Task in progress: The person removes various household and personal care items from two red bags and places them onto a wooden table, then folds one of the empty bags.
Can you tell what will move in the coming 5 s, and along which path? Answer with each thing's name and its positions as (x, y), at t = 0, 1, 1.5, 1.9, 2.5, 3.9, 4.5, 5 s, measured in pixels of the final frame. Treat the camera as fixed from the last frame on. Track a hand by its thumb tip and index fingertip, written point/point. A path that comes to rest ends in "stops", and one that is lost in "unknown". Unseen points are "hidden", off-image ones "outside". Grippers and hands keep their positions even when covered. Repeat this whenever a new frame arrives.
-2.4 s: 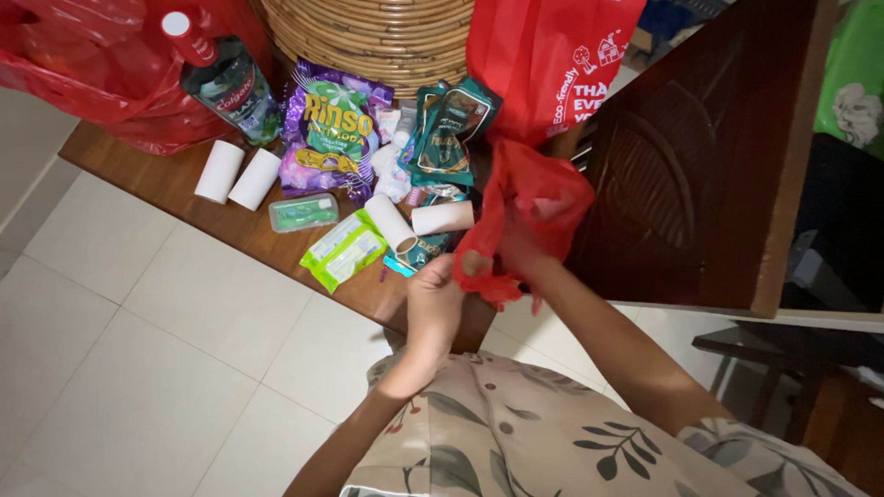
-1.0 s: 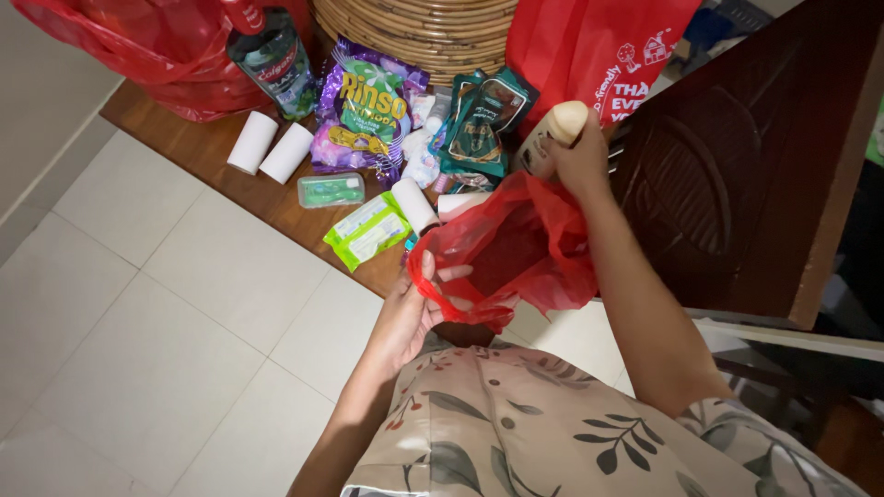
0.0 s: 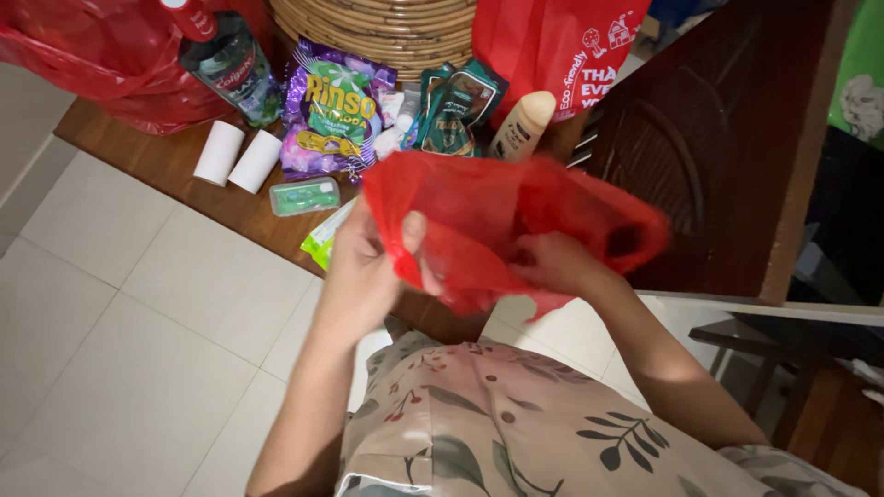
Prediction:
small red plastic bag: (504, 225) (402, 224) (412, 239) (380, 261) (354, 331) (357, 357) (402, 281) (409, 240)
red toothpaste tube: hidden hidden (442, 243) (596, 164) (497, 199) stops
left hand: (414, 221)/(413, 188) (286, 227)/(318, 219) (333, 230)/(338, 230) (281, 270)/(292, 279) (225, 461)/(255, 461) (251, 378)/(234, 357) (329, 318)/(339, 328) (304, 277)/(314, 266)
right hand: (517, 270)/(516, 261) (433, 237)/(418, 239) (454, 272)/(456, 253) (592, 167)/(607, 141) (490, 182)/(508, 179) (432, 379)/(420, 376) (480, 373)/(463, 352) (495, 251)/(486, 244)

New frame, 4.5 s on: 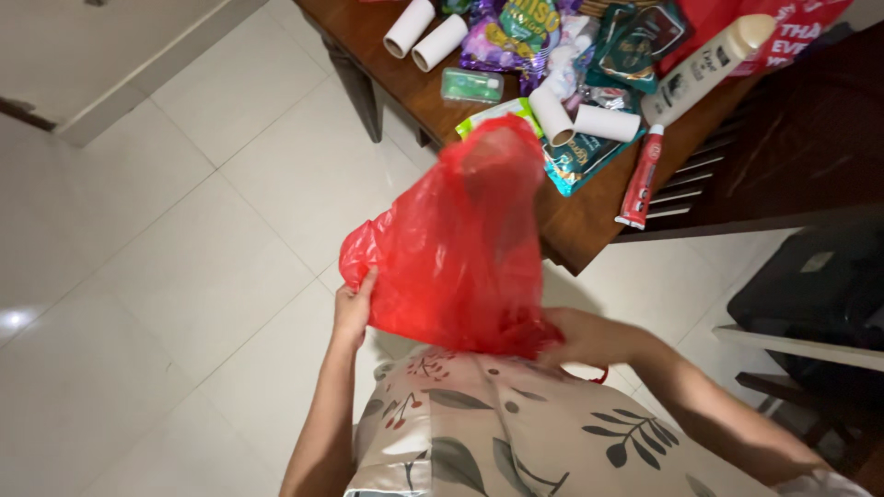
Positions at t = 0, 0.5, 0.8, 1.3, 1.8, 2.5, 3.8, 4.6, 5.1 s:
small red plastic bag: (459, 251) (481, 211) (478, 208) (464, 231) (475, 242) (419, 310) (487, 306) (510, 177) (504, 215)
left hand: (375, 271)/(381, 285) (373, 223)/(381, 216) (366, 225)/(393, 218) (414, 240)/(423, 243) (373, 233)/(387, 224) (363, 261)/(371, 269) (464, 290)/(482, 314) (485, 253)/(463, 216) (531, 267)/(505, 212)
right hand: (528, 355)/(510, 333) (565, 241)/(554, 234) (580, 243)/(587, 223) (531, 250)/(531, 249) (582, 257)/(583, 252) (476, 336)/(465, 325) (483, 337)/(471, 279) (514, 189)/(536, 160) (534, 210)/(520, 212)

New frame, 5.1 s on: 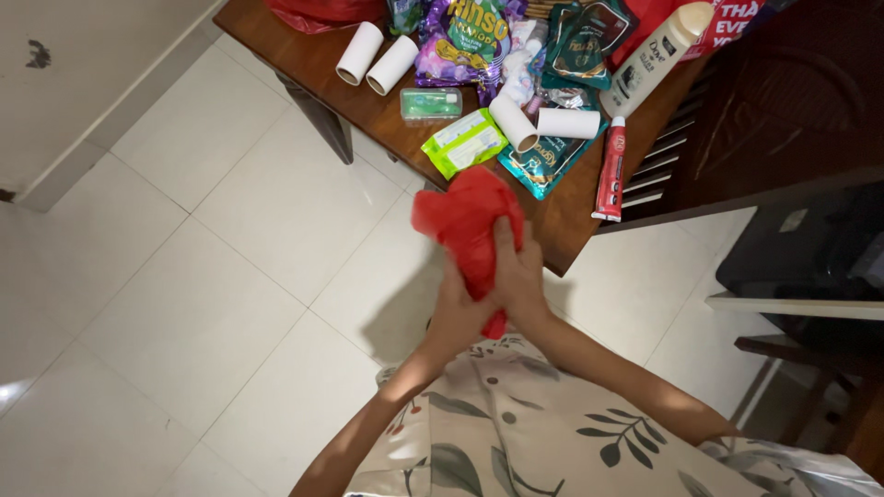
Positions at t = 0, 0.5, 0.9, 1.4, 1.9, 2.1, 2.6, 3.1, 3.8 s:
small red plastic bag: (472, 232) (486, 291) (466, 267) (472, 251) (494, 269) (495, 250) (680, 171) (712, 92) (704, 76)
left hand: (504, 281)/(473, 228) (482, 324)/(487, 312) (480, 279)/(468, 248) (452, 230)/(451, 216) (469, 279)/(472, 236) (458, 262)/(462, 236) (559, 264)/(564, 237) (576, 254)/(581, 240) (560, 242)/(562, 235)
right hand: (501, 224)/(490, 226) (513, 310)/(493, 244) (476, 267)/(479, 242) (472, 256)/(468, 231) (501, 264)/(488, 248) (515, 248)/(497, 226) (621, 204)/(658, 180) (625, 159)/(633, 148) (634, 143)/(645, 136)

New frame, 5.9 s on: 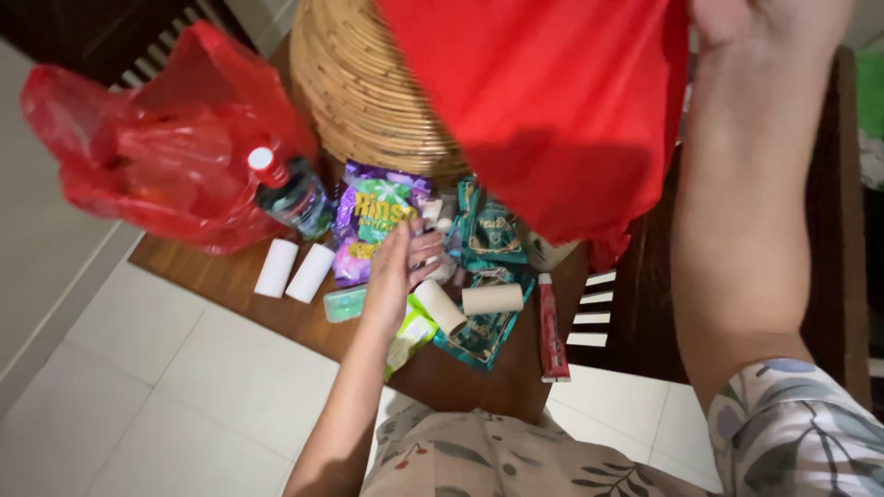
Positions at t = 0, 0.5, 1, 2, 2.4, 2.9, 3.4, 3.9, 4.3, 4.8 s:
red fabric tote bag: hidden (411, 233) (418, 234) (412, 223) (435, 228) (419, 241) (418, 240) (443, 254) (467, 252) (458, 251)
orange drink bottle with blue cap: hidden hidden hidden hidden hidden (417, 258) (468, 275) (684, 250) (642, 228) (621, 226)
left hand: (402, 229)/(423, 225) (337, 283)/(390, 265) (383, 274)/(408, 266) (350, 275)/(367, 265) (382, 273)/(393, 277) (322, 238)/(341, 221) (317, 232)/(334, 219) (415, 322)/(369, 246) (387, 240)/(396, 252) (245, 218)/(271, 191)

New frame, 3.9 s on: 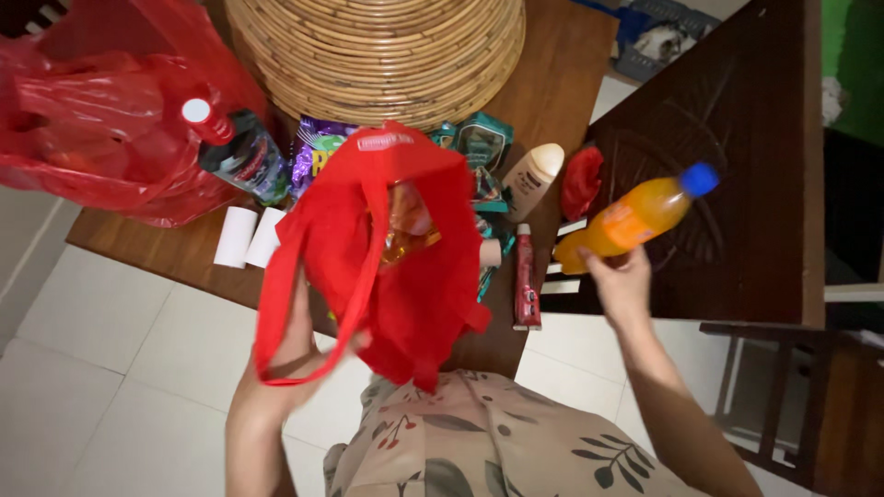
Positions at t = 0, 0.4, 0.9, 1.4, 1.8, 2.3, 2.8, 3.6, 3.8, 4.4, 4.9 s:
red fabric tote bag: (387, 248) (413, 246) (402, 249) (386, 251) (372, 233) (361, 243) (375, 242) (377, 234) (400, 230) (414, 223) (430, 217)
orange drink bottle with blue cap: (633, 220) (594, 196) (573, 196) (582, 198) stops
yellow cooking oil pouch with sachet: (407, 224) (407, 224) (407, 224) (407, 224) (407, 224) (395, 227) (370, 258) (543, 81) (605, 19) (585, 75) (641, 64)
left hand: (361, 327)/(303, 250) (318, 245)/(331, 255) (134, 246)/(162, 210) (280, 241)/(274, 261) (315, 264)/(322, 263) (267, 236)/(278, 230) (261, 232)/(267, 228) (304, 223)/(309, 235) (333, 215)/(336, 240) (350, 214)/(355, 225) (326, 208)/(326, 205)
right hand: (586, 250)/(606, 229) (562, 221)/(584, 202) (547, 217)/(577, 203) (399, 246)/(396, 233) (365, 175)/(364, 150) (360, 266)/(344, 238) (385, 250)/(376, 246) unknown

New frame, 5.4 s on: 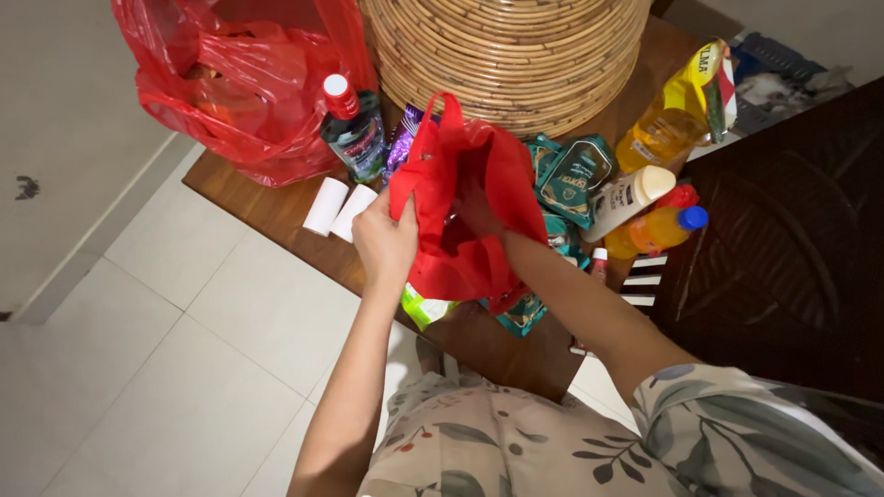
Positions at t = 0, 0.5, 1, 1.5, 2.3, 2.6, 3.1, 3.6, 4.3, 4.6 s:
red fabric tote bag: (467, 214) (475, 212) (472, 196) (490, 184) (471, 194) (471, 194) (461, 217) (306, 307) (375, 372) (408, 360)
red chili sauce bottle: (456, 206) (475, 202) (655, 288) (587, 297) hidden hidden (598, 304) stops
clear bottle with green cap and label: (464, 174) (464, 174) (464, 174) (464, 174) hidden hidden (586, 201) (630, 222) (531, 272) (531, 258)
left hand: (410, 191)/(406, 183) (397, 186)/(393, 176) (429, 185)/(426, 182) (412, 176)/(415, 174) (400, 180)/(399, 175) (398, 179)/(398, 176) (388, 201)/(393, 185) (175, 376)/(186, 331) (275, 381)/(294, 359) (319, 349)/(340, 335)
right hand: (457, 207)/(452, 190) (483, 222)/(480, 186) (637, 297)/(653, 282) (574, 307)/(607, 280) (438, 203)/(435, 179) (452, 220)/(440, 193) (591, 220)/(599, 157) (644, 235)/(674, 192) (518, 283)/(542, 255) (520, 353)/(523, 309)

